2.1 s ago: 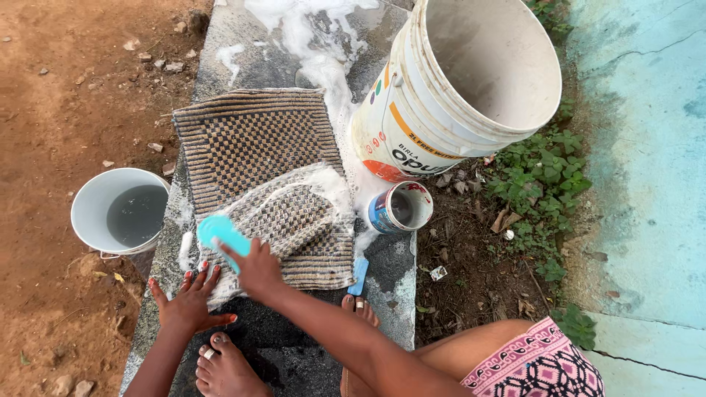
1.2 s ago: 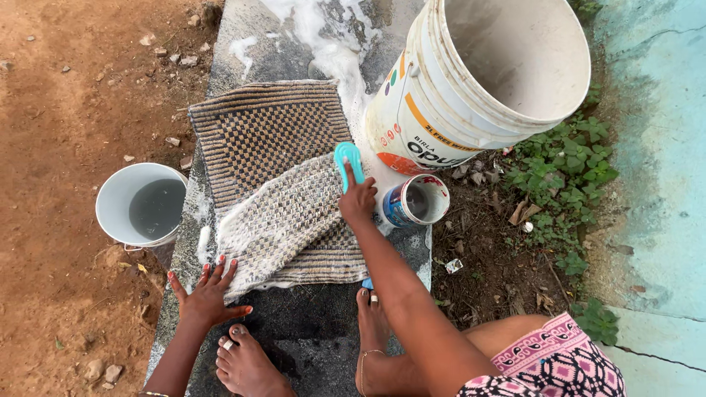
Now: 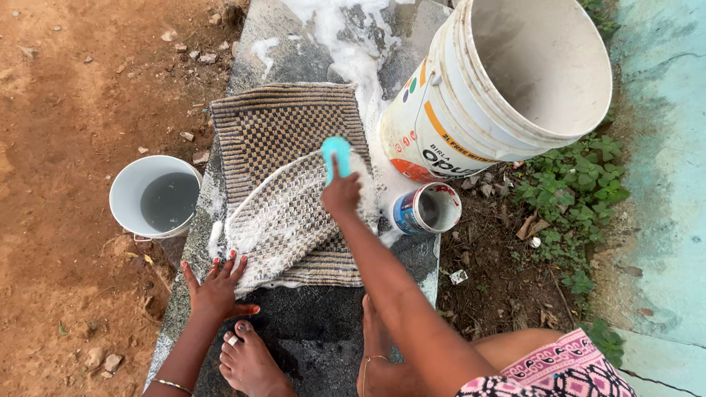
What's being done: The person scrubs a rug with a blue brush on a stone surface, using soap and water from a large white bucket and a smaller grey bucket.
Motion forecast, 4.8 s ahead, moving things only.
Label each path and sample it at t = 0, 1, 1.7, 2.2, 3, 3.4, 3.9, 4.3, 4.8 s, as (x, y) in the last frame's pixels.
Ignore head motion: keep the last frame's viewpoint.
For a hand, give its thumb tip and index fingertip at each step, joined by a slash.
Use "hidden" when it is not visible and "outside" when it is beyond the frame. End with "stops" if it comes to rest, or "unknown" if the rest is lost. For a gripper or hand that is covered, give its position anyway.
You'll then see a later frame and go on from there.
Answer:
turquoise scrub brush: (336, 159) (355, 152) (347, 167) (363, 172) (250, 235) (338, 172) (358, 168) (309, 181) (253, 214)
right hand: (328, 190)/(326, 158) (350, 182)/(349, 151) (338, 200)/(338, 164) (360, 206)/(357, 171) (281, 251)/(253, 232) (331, 210)/(326, 174) (348, 200)/(352, 165) (324, 206)/(312, 180) (287, 226)/(258, 206)

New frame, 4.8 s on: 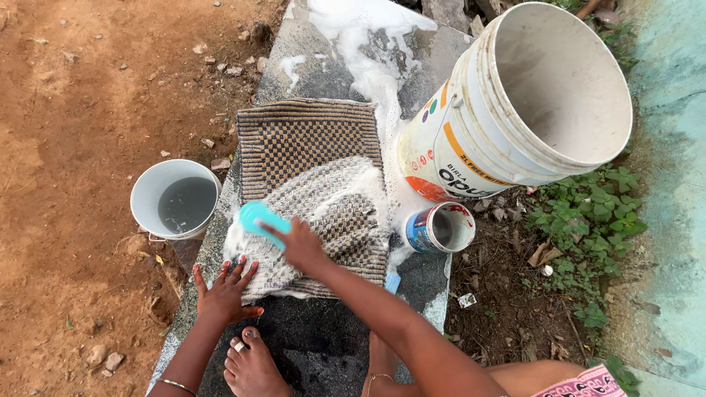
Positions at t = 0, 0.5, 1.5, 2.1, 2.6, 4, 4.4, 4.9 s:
turquoise scrub brush: (264, 223) (239, 250) (273, 205) (263, 240) (332, 200) (306, 201) (250, 238) (299, 187)
left hand: (261, 316)/(254, 266) (262, 317)/(252, 266) (256, 321)/(252, 265) (244, 337)/(252, 269) (252, 337)/(256, 269) (261, 327)/(260, 268) stops
right hand: (295, 237)/(270, 216) (274, 255)/(244, 240) (292, 235)/(270, 206) (293, 259)/(275, 229) (331, 236)/(325, 201) (325, 222)/(307, 198) (274, 256)/(250, 236) (311, 222)/(297, 189)

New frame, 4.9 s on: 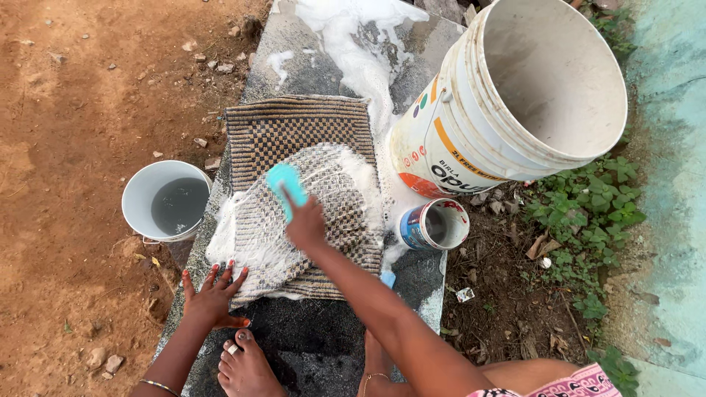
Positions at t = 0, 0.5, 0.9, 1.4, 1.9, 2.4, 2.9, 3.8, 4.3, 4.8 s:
turquoise scrub brush: (287, 187) (314, 160) (322, 154) (275, 191) (234, 232) (245, 212) (288, 176) (266, 194) (244, 233) (258, 261)
left hand: (249, 328)/(247, 269) (248, 333)/(246, 273) (246, 331)/(244, 269) (244, 331)/(244, 269) (247, 327)/(244, 271) (251, 321)/(247, 270) (253, 303)/(247, 268) (252, 304)/(244, 268) (254, 307)/(243, 270) (257, 309)/(248, 272)
right hand: (299, 222)/(284, 190) (314, 194)/(309, 158) (324, 185)/(317, 152) (298, 211)/(276, 185) (265, 239)/(233, 223) (269, 237)/(242, 210) (297, 209)/(285, 176) (288, 209)/(262, 190) (270, 244)/(234, 229) (283, 279)/(251, 253)

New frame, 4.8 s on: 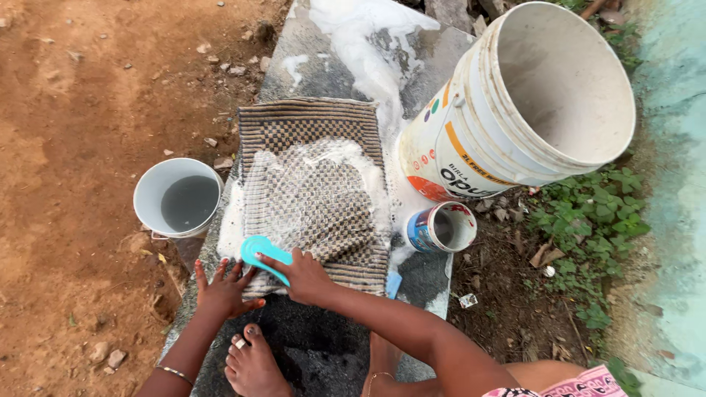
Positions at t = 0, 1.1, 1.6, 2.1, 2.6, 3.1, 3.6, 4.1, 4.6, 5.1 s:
turquoise scrub brush: (266, 256) (277, 230) (320, 194) (351, 163) (368, 147) (373, 148) (333, 228) (320, 249) (284, 244) (386, 201)
left hand: (264, 304)/(255, 267) (260, 307)/(255, 263) (259, 311)/(253, 266) (262, 312)/(257, 265) (266, 309)/(260, 264) (265, 302)/(255, 267) (259, 303)/(254, 270) (264, 317)/(258, 270) (263, 276)/(237, 267) (243, 269)/(231, 270)
right hand: (290, 274)/(260, 248) (302, 256)/(290, 218) (318, 229)/(319, 192) (338, 196)/(344, 161) (355, 173)/(363, 139) (353, 174)/(362, 141) (340, 259)/(335, 225) (334, 277)/(323, 240) (298, 276)/(288, 237) (368, 224)/(390, 193)

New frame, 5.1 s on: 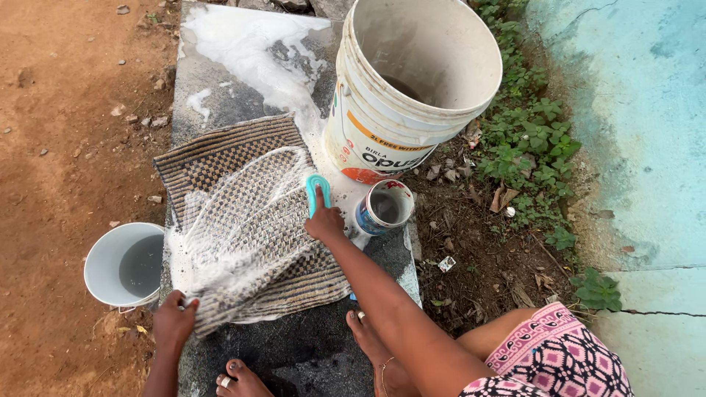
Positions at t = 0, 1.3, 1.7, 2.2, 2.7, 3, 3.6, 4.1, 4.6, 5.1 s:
turquoise scrub brush: (318, 195) (271, 236) (270, 250) (273, 257) (273, 256) (285, 168) (282, 172) (285, 160) (294, 155) (289, 169)
checkered woven rug: (256, 218) (227, 210) stops
left hand: (197, 301)/(187, 305) (294, 265)/(238, 256) (294, 273)/(238, 263) (294, 272)/(235, 258) (295, 279)/(249, 259) (295, 279)/(238, 263) (292, 279)/(237, 264) (292, 279)/(250, 275) (294, 276)/(239, 261) (297, 274)/(241, 260)
right hand: (307, 222)/(320, 186) (292, 235)/(265, 227) (289, 245)/(263, 237) (293, 253)/(265, 245) (294, 250)/(264, 246) (302, 186)/(280, 168) (304, 190)/(279, 174) (300, 181)/(279, 161) (308, 176)/(287, 156) (302, 193)/(281, 170)

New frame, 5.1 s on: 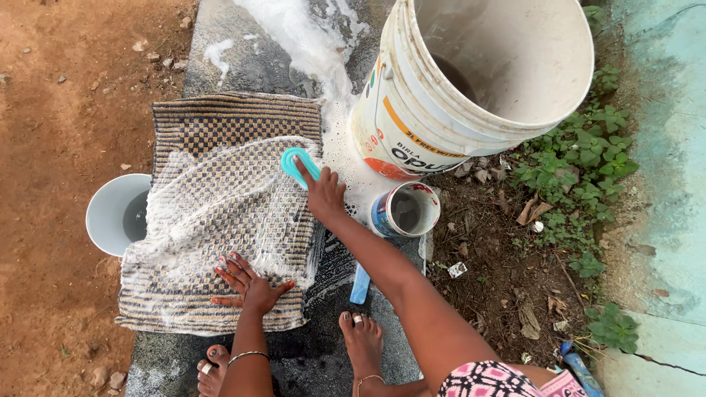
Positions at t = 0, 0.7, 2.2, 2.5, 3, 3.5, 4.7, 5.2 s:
turquoise scrub brush: (300, 167) (284, 190) (300, 179) (299, 175) (304, 178) (299, 196) (306, 186) (254, 209)
checkered woven rug: (227, 212) (227, 212) (252, 227) (254, 236) stops
left hand: (296, 282)/(238, 258) (291, 281)/(233, 259) (342, 264)/(340, 252) (242, 220)/(217, 208) (198, 249)/(184, 264) (192, 274)/(158, 265) (246, 305)/(175, 276) (250, 305)/(184, 276)
right hand: (313, 194)/(291, 167) (303, 211)/(278, 191) (311, 202)/(298, 169) (310, 200)/(298, 165) (318, 202)/(306, 167) (299, 220)/(303, 183) (299, 212)/(293, 178) (273, 234)/(252, 205)

